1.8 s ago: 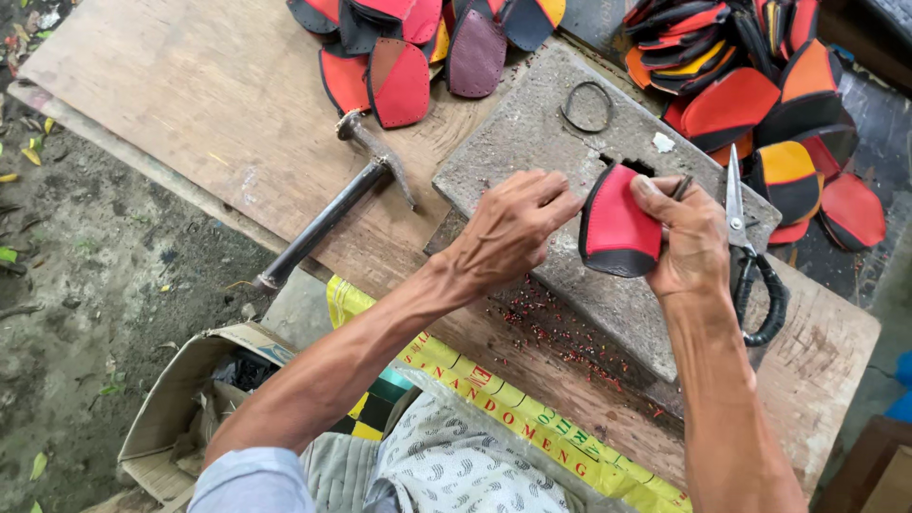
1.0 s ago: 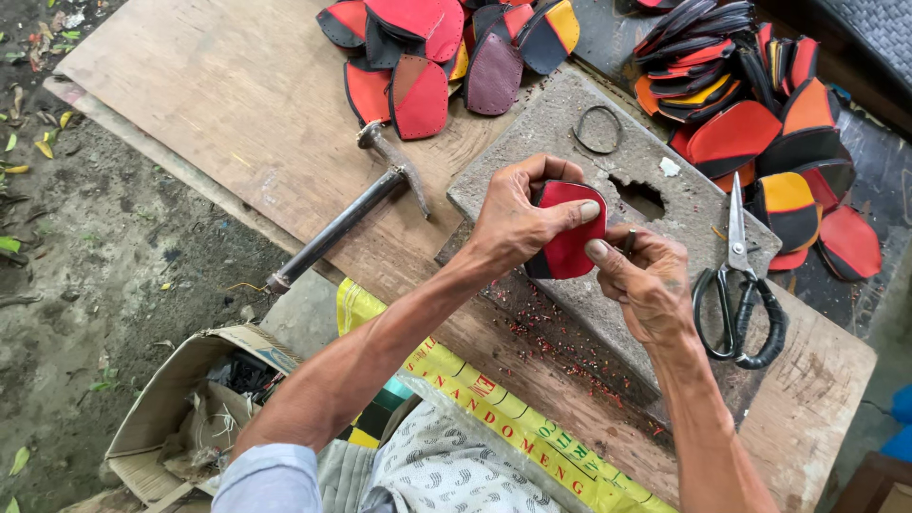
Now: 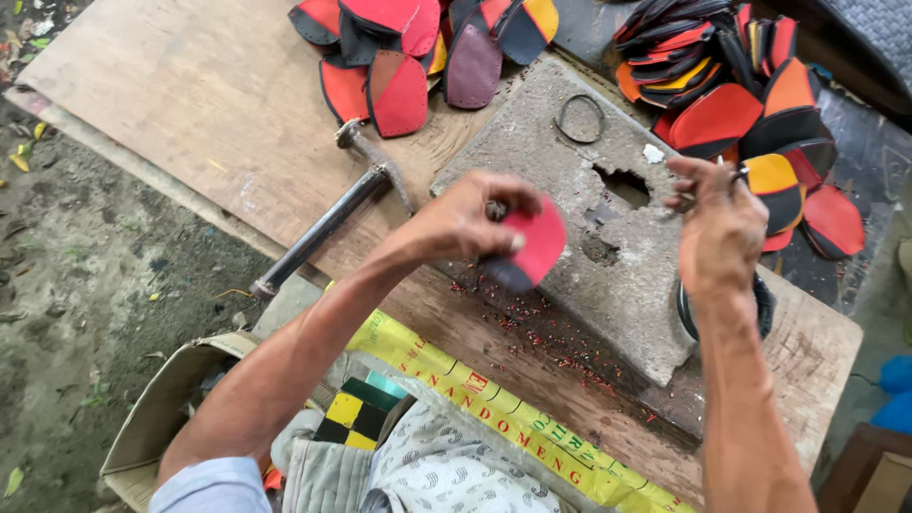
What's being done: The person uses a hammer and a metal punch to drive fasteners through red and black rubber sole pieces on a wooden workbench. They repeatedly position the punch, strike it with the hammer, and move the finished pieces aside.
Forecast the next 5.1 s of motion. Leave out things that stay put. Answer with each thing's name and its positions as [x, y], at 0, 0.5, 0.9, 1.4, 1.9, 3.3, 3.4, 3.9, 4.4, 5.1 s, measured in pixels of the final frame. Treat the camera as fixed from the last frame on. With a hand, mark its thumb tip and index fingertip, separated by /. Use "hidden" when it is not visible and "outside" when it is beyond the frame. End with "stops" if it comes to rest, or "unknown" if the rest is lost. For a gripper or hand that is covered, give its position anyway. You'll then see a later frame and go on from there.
red and black sole piece: [529, 244] [536, 227] [541, 214] [533, 227] [514, 220] [500, 234] stops
metal claw hammer: [343, 208] [343, 208] [343, 208] [343, 208] [343, 208] [348, 198] [350, 198] [370, 190] [471, 214] [462, 205]
thin metal punch: [712, 185] [710, 155] [722, 181] [631, 212] [592, 209] [541, 207] [543, 206] [541, 207] [537, 202] [532, 195]
left hand: [524, 230]/[538, 194] [511, 241]/[530, 197] [527, 223]/[544, 171] [526, 212]/[549, 198] [510, 217]/[544, 187] [375, 199]/[347, 187] [373, 196]/[349, 186] [406, 187]/[387, 195] [520, 193]/[490, 187] [516, 180]/[504, 165]
right hand: [710, 172]/[678, 176] [719, 138]/[718, 150] [743, 162]/[730, 172] [619, 209]/[618, 210] [581, 200]/[580, 204] [527, 203]/[532, 210] [526, 202]/[531, 209] [523, 203]/[528, 215] [523, 201]/[527, 206] [517, 201]/[524, 205]

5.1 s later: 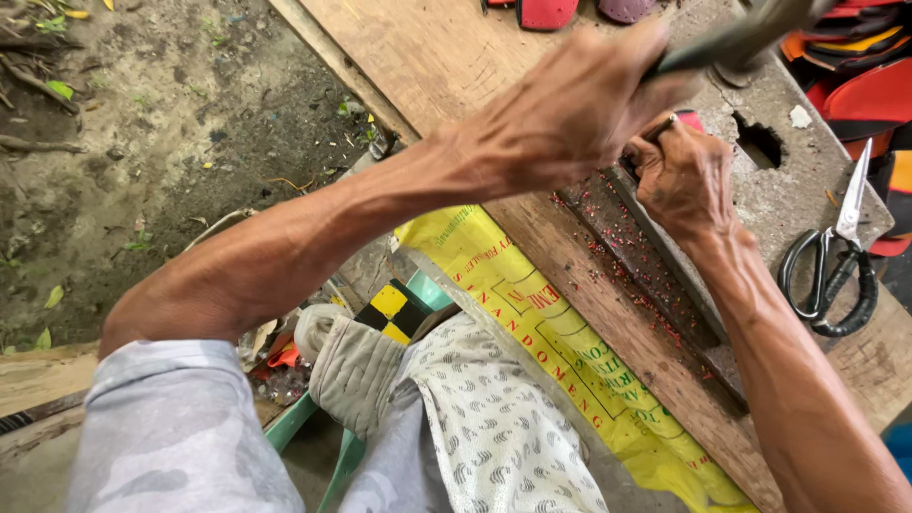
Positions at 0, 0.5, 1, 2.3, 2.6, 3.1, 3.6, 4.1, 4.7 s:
metal claw hammer: [684, 58] [660, 72] [629, 68] [697, 76] [667, 74] [704, 62] [794, 19] [636, 124] [661, 124]
thin metal punch: [657, 130] [660, 133] [669, 136] [663, 128] [679, 140] [664, 147] [676, 143] [687, 140] [686, 170]
left hand: [697, 79]/[676, 63] [652, 100]/[617, 102] [636, 97]/[610, 81] [668, 99]/[640, 93] [660, 109]/[609, 101] [699, 93]/[648, 79] [752, 76]/[733, 54] [610, 153]/[576, 148] [635, 125]/[612, 133]
right hand: [637, 133]/[641, 141] [638, 131]/[645, 141] [653, 125]/[656, 136] [651, 132]/[653, 147] [662, 131]/[667, 141] [649, 140]/[650, 151] [652, 152]/[648, 151] [664, 140]/[664, 147] [680, 161]/[678, 166]

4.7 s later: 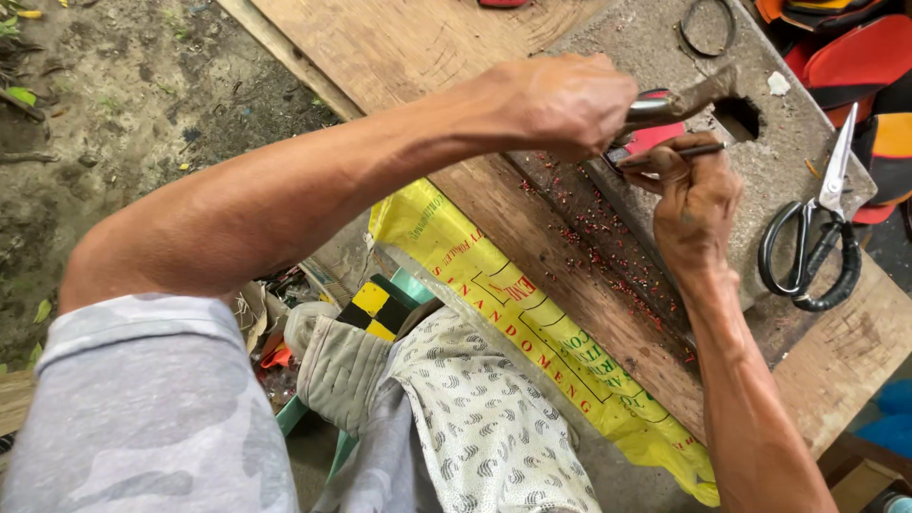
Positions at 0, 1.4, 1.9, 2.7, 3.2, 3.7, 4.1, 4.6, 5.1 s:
metal claw hammer: [644, 108] hidden [605, 102] [585, 72] [676, 80] [670, 75] [590, 92] [574, 75] [613, 34]
thin metal punch: [674, 154] hidden [660, 126] [660, 132] [649, 130] [652, 123] [668, 108] [662, 127] [657, 131]
left hand: [618, 110]/[596, 119] [708, 100]/[693, 55] [594, 122]/[557, 120] [577, 95]/[541, 101] [686, 92]/[658, 70] [694, 77]/[660, 63] [595, 109]/[553, 106] [572, 93]/[546, 94] [609, 63]/[578, 57]
right hand: [667, 145]/[666, 151] [650, 133]/[644, 143] [644, 115]/[645, 133] [648, 125]/[647, 132] [629, 122]/[636, 140] [633, 124]/[630, 122] [645, 100]/[653, 117] [654, 119]/[643, 128] [640, 121]/[642, 130]

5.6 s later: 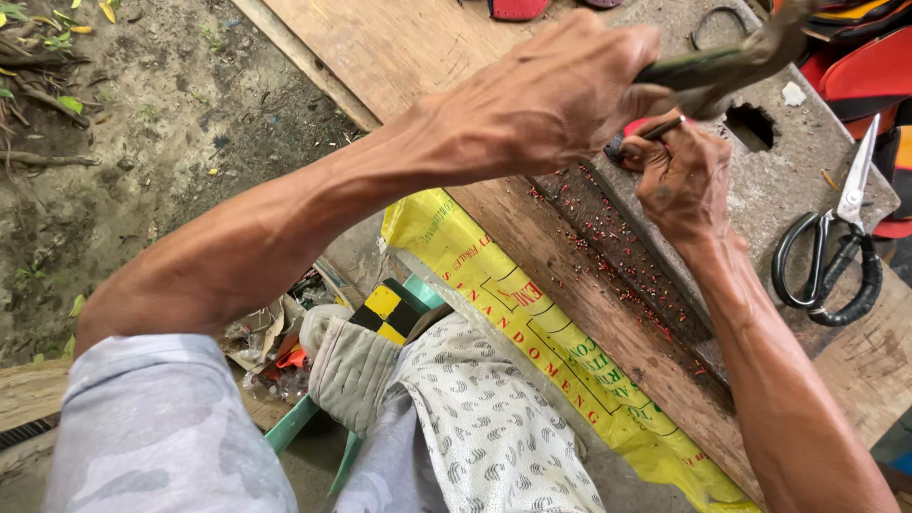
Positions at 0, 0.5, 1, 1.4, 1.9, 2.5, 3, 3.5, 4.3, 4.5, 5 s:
metal claw hammer: [677, 71] [653, 81] [589, 108] [572, 82] [601, 49] [697, 46] [668, 78] [590, 124] [630, 39] [636, 46] [651, 63]
thin metal punch: [654, 133] [667, 124] [679, 115] [666, 140] [664, 138] [656, 133] [650, 130] [670, 129] [659, 141] [653, 133] [678, 126]
left hand: [655, 95]/[631, 86] [626, 110]/[588, 108] [584, 129]/[544, 123] [570, 96]/[538, 94] [594, 75]/[558, 73] [675, 78]/[644, 66] [666, 80]/[641, 68] [570, 133]/[544, 129] [622, 74]/[594, 65] [676, 72]/[645, 60] [633, 95]/[601, 89]
right hand: [634, 128]/[637, 142] [637, 130]/[636, 132] [663, 105]/[658, 126] [655, 131]/[648, 142] [643, 128]/[645, 141] [633, 128]/[642, 147] [634, 134]/[640, 143] [654, 112]/[663, 126] [645, 130]/[644, 144] [635, 128]/[640, 144] [652, 124]/[661, 129]

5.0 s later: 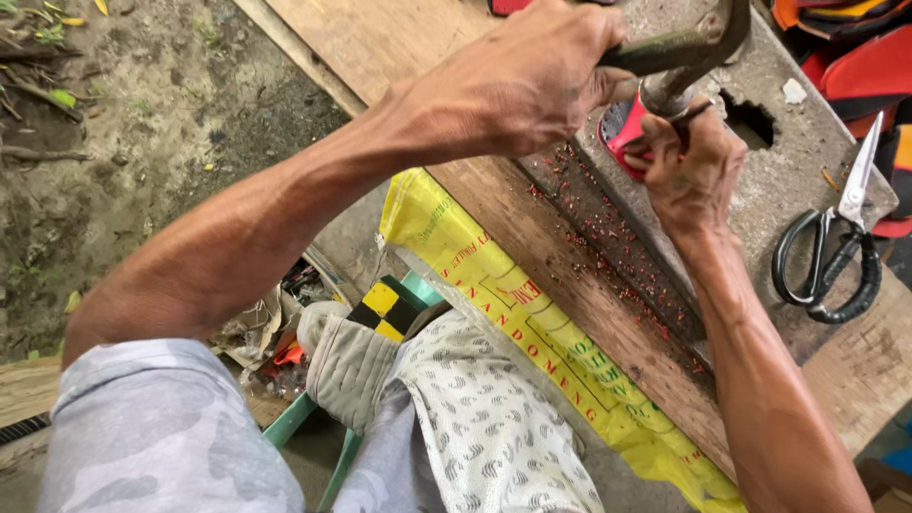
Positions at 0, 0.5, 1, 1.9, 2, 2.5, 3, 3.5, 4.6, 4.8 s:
red and black sole piece: [630, 133] [630, 133] [630, 133] [630, 133] [630, 133] [630, 133] [630, 133] [595, 102] [636, 124] [639, 126]
metal claw hammer: [644, 56] [664, 40] [696, 83] [785, 33] [797, 26] [609, 119] [569, 127] [574, 38] [595, 71] [600, 75]
thin metal punch: [673, 121] [663, 134] [666, 133] [682, 136] [684, 137] [726, 166] [674, 178] [669, 148] [735, 182] [718, 161]
left hand: [627, 88]/[594, 82] [642, 79]/[614, 73] [658, 98]/[632, 90] [734, 86]/[725, 59] [696, 100]/[685, 82] [592, 132]/[568, 127] [554, 143]/[548, 139] [598, 99]/[551, 49] [615, 127]/[580, 105] [614, 129]/[582, 109]
right hand: [647, 118]/[656, 124] [648, 125]/[647, 137] [659, 128]/[653, 134] [662, 141]/[651, 150] [663, 143]/[653, 148] [730, 138]/[711, 159] [683, 159]/[673, 170] [673, 143]/[663, 152] [747, 171]/[732, 176] [720, 146]/[707, 154]

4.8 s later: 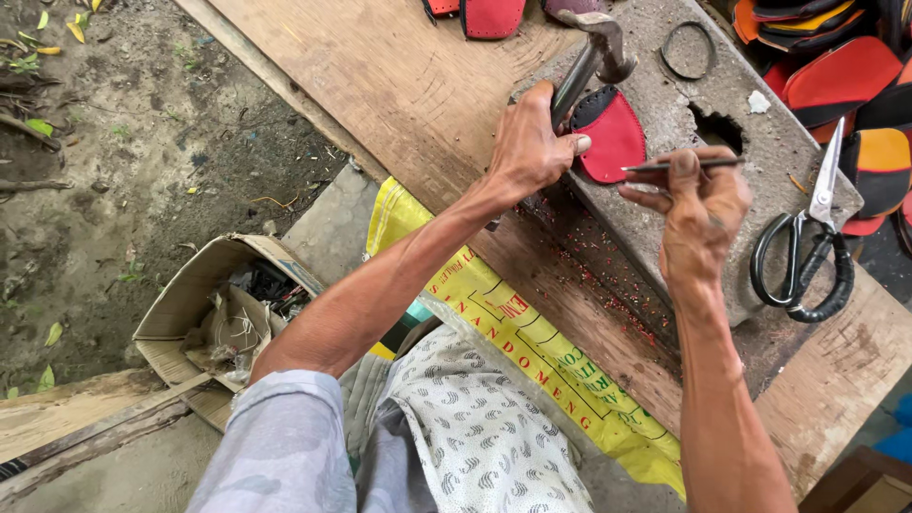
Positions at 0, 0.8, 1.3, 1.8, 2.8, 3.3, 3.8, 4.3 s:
metal claw hammer: [569, 88] [583, 32] [650, 66] [661, 55] [632, 57] [667, 69] [646, 91] [574, 80]
thin metal punch: [683, 165] [630, 146] [623, 135] [621, 137] [633, 143] [632, 147] [635, 146] [694, 133]
left hand: [585, 138]/[554, 121] [604, 49]/[581, 29] [647, 86]/[630, 71] [619, 86]/[592, 90] [629, 83]/[595, 85] [653, 95]/[632, 94] [623, 113]/[596, 97] [574, 126]/[566, 95]
right hand: [683, 151]/[672, 160] [621, 138]/[612, 149] [609, 132]/[607, 147] [608, 133]/[607, 146] [623, 139]/[621, 146] [609, 141]/[612, 152] [623, 143]/[619, 157] [682, 119]/[684, 135]

